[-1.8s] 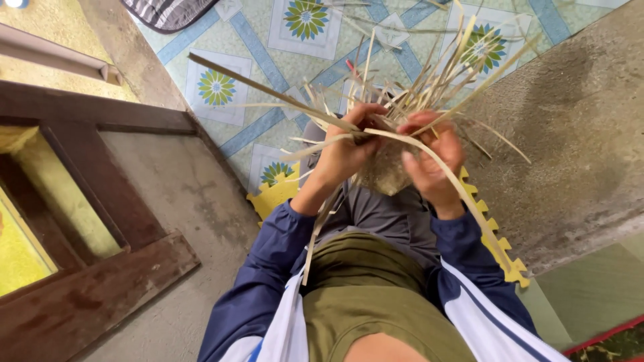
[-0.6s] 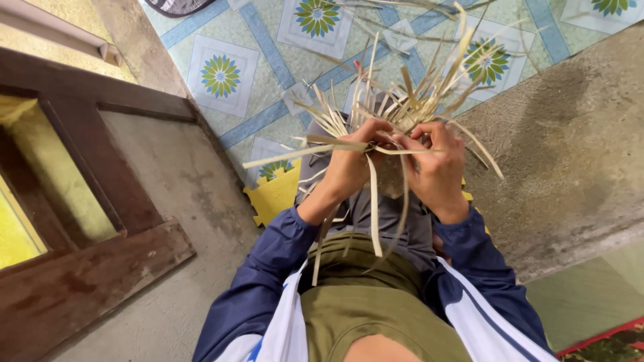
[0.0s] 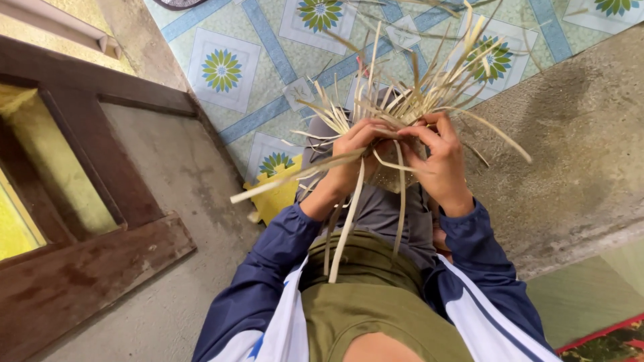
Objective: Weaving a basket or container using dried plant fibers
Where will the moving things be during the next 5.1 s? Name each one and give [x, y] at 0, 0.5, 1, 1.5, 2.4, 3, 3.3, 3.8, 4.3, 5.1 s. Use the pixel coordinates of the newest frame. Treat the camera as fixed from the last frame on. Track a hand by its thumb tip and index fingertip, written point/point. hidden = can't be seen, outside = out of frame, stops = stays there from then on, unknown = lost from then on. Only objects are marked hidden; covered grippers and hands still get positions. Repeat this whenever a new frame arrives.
partly woven straw basket: [390, 157] [394, 157] [395, 158] [392, 154] [368, 175] [390, 155] [381, 148] [391, 149] [392, 154] [397, 155]
left hand: [393, 138]/[396, 135] [393, 135]/[392, 128] [392, 141]/[395, 136] [390, 135]/[386, 135] [369, 153]/[363, 139] [384, 139]/[384, 120] [257, 73]/[234, 70] [382, 128]/[380, 127] [389, 138]/[383, 135] [394, 135]/[392, 142]
right hand: [400, 140]/[400, 134] [398, 138]/[397, 134] [396, 137]/[394, 128] [413, 125]/[407, 127] [381, 165]/[375, 156] [390, 134]/[391, 130] [389, 132]/[390, 130] [393, 133]/[396, 131] [393, 136]/[395, 134] [407, 133]/[401, 126]

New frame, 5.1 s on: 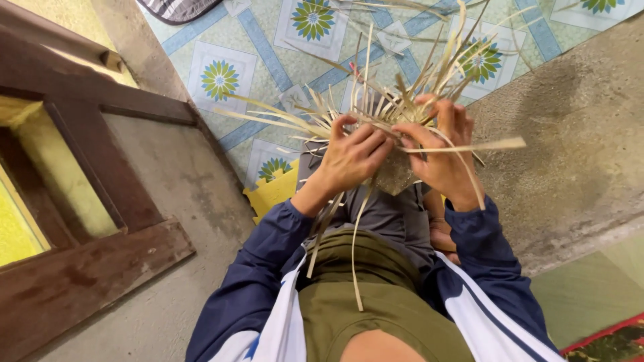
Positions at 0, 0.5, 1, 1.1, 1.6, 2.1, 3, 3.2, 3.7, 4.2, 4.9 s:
left hand: [391, 137]/[390, 144] [386, 139]/[386, 144] [387, 143]/[382, 138] [386, 144]/[382, 138] [385, 142]/[389, 137] [379, 144]/[389, 140] [380, 141]/[381, 137] [379, 143]/[382, 139] [389, 148]/[390, 147] [390, 139]/[390, 140] [387, 133]/[386, 131]
right hand: [405, 135]/[399, 128] [393, 143]/[393, 134] [399, 143]/[396, 143] [400, 146]/[400, 149] [390, 139]/[392, 132] [390, 127]/[401, 125] [381, 149]/[384, 148] [396, 150]/[396, 145] [398, 141]/[406, 136] [394, 141]/[397, 138] [399, 162]/[400, 153]

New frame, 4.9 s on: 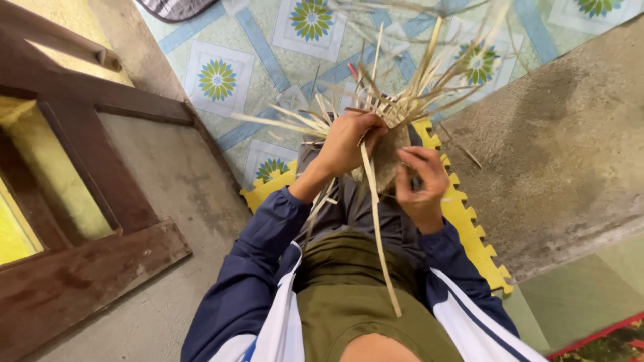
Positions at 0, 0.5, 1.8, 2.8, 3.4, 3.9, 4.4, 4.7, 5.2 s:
partly woven straw basket: [386, 151] [395, 121] [407, 65] [405, 59] outside outside outside outside outside
left hand: [385, 132]/[385, 130] [396, 141]/[398, 130] [354, 156]/[375, 141] [262, 182]/[260, 177] [277, 171]/[272, 167] [302, 200]/[292, 188] [293, 189]/[286, 181] [287, 193]/[284, 181] [262, 174]/[263, 172]
right hand: [398, 162]/[398, 153] outside/[408, 354] [481, 112]/[440, 90] [429, 75]/[388, 51] outside outside outside outside outside

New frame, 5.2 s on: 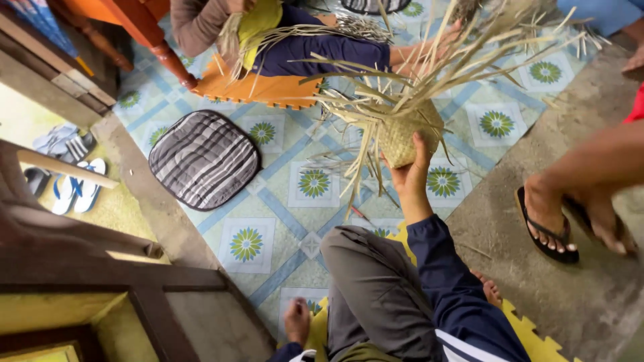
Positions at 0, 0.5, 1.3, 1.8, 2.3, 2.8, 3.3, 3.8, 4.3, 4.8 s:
partly woven straw basket: [410, 129] [384, 141] [371, 151] [374, 146] [395, 129] [378, 151] [376, 204] [384, 222] [375, 224] [374, 224]
left hand: [303, 300]/[303, 298] [339, 179]/[342, 148] [384, 207]/[395, 200] [288, 176]/[301, 164] [356, 186]/[352, 176] [356, 166]/[335, 139] [367, 197]/[363, 198] [381, 225]/[383, 215] [372, 214]/[378, 206] [370, 211]/[366, 210]
right hand: [416, 137]/[410, 127] [398, 146]/[389, 141] [397, 159]/[381, 154] [405, 142]/[376, 143] [420, 125]/[388, 126] [400, 155]/[372, 146] [404, 192]/[369, 210] [403, 229]/[415, 202] [372, 217]/[373, 214] [372, 209]/[375, 208]

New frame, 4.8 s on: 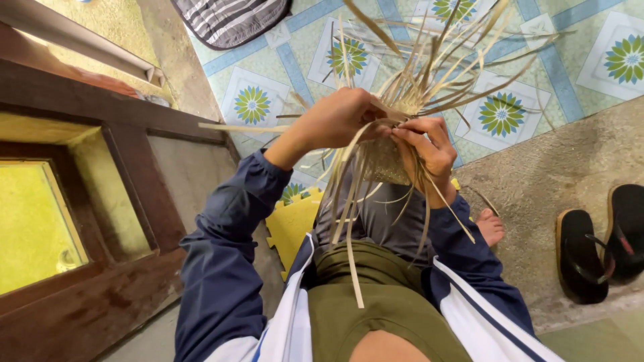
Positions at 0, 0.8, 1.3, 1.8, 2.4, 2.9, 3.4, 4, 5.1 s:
partly woven straw basket: [385, 149] [384, 145] [377, 141] [386, 145] [385, 146] [382, 149] [393, 163] [394, 149] [389, 157]
left hand: [386, 131]/[382, 128] [387, 127]/[373, 132] [350, 86]/[346, 78] [381, 129]/[374, 113] [386, 130]/[385, 123] [340, 128]/[325, 129] [356, 131]/[340, 130] [358, 103]/[359, 108] [412, 144]/[397, 137]
right hand: [390, 130]/[393, 130] [389, 129]/[394, 128] [396, 121]/[399, 120] [403, 121]/[405, 123] [400, 124]/[401, 126] [397, 140]/[398, 141] [454, 203]/[459, 210] [417, 153]/[420, 151] [391, 161]/[388, 152]

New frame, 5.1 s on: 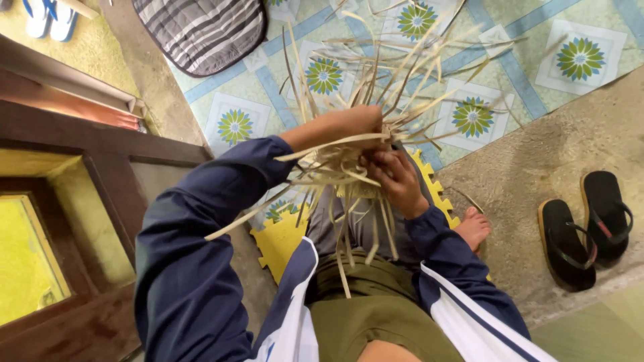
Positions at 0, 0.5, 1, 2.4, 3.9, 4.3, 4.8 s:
partly woven straw basket: [364, 163] [368, 157] [369, 150] [362, 151] [362, 156] [360, 150] [369, 152]
left hand: [385, 148]/[370, 144] [385, 146]/[377, 142] [387, 124]/[374, 127] [297, 149]/[317, 128] [358, 143]/[363, 143] [354, 140]/[359, 135] [355, 142]/[362, 140]
right hand: [366, 166]/[362, 158] [378, 158]/[383, 150] [371, 157]/[371, 151] [375, 138]/[377, 135] [367, 145]/[370, 138] [372, 181]/[374, 171] [503, 228]/[503, 212]

